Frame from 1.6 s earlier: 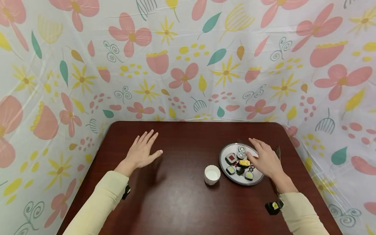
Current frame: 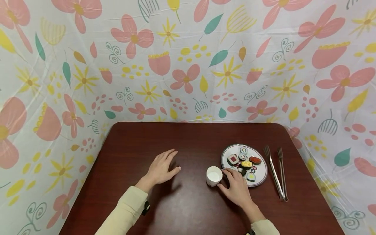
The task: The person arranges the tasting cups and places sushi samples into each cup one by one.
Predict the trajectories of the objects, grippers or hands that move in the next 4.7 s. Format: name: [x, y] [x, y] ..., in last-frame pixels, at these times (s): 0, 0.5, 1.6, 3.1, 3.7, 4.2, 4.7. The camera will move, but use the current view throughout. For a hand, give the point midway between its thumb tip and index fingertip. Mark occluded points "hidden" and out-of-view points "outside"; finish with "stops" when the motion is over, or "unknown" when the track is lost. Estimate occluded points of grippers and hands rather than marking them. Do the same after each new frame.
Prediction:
white paper tasting cup: [214, 175] [213, 174] [201, 168] [197, 164] stops
stack of white paper tasting cups: [214, 179] [213, 177] [201, 172] [197, 167] stops
left hand: [185, 159] [188, 163] [192, 167] [197, 164] [204, 169] stops
right hand: [226, 178] [223, 178] [212, 171] [204, 168] stops

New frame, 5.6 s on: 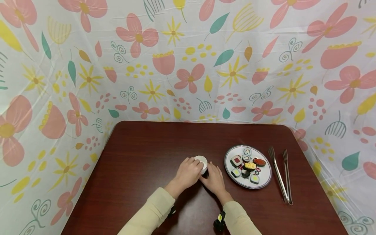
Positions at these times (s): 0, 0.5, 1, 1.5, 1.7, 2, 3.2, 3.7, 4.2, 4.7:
white paper tasting cup: [200, 163] [200, 158] [191, 149] [173, 141] [167, 139] [158, 140] [149, 149] stops
left hand: [206, 169] [206, 163] [197, 153] [179, 145] [173, 144] [166, 143] [156, 152] [157, 154] [159, 150] [166, 147]

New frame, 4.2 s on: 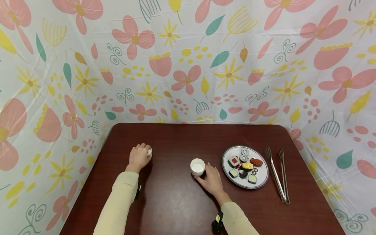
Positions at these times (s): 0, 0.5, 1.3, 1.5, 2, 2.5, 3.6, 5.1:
white paper tasting cup: [197, 166] [197, 166] [197, 165] [197, 165] [198, 166] [199, 166] [199, 166] [189, 150]
left hand: [156, 152] [164, 148] [185, 149] [191, 152] [202, 162] [204, 171] [204, 172] [195, 154]

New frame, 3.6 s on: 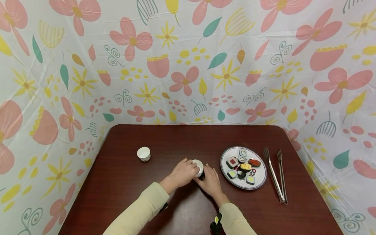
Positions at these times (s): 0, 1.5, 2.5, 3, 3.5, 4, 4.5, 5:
white paper tasting cup: [197, 167] [187, 151] [168, 148] [166, 152] stops
left hand: [202, 173] [193, 155] [174, 152] [172, 154] [172, 157] [172, 157] [173, 155] [180, 154]

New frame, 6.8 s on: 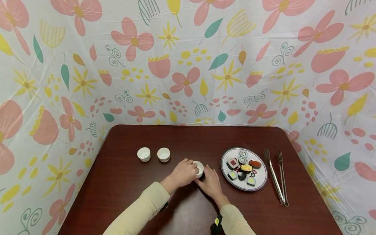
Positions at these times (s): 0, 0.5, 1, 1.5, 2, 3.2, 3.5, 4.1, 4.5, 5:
white paper tasting cup: [197, 168] [197, 168] [198, 165] [194, 155] [189, 150] [187, 154] stops
left hand: [202, 174] [202, 175] [202, 172] [198, 161] [195, 154] [195, 157] [194, 158] [193, 157] [194, 155] [197, 155]

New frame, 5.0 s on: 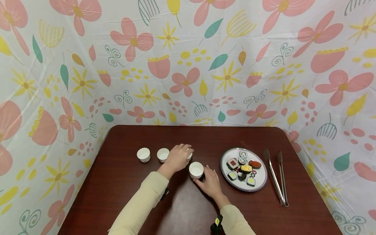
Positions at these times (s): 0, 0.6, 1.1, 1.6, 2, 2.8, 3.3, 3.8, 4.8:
white paper tasting cup: [196, 169] [198, 170] [197, 170] [197, 169] [197, 169] [199, 167] [201, 160] [203, 155] [206, 152]
stack of white paper tasting cups: [196, 171] [198, 172] [198, 172] [198, 172] [198, 172] [200, 174] [201, 175] [205, 177] [210, 180]
left hand: [197, 155] [208, 165] [203, 177] [202, 176] [203, 176] [202, 174] [205, 166] [207, 159] [211, 156]
right hand: [203, 173] [203, 173] [203, 174] [203, 173] [203, 173] [204, 172] [207, 176] [212, 179] [216, 182]

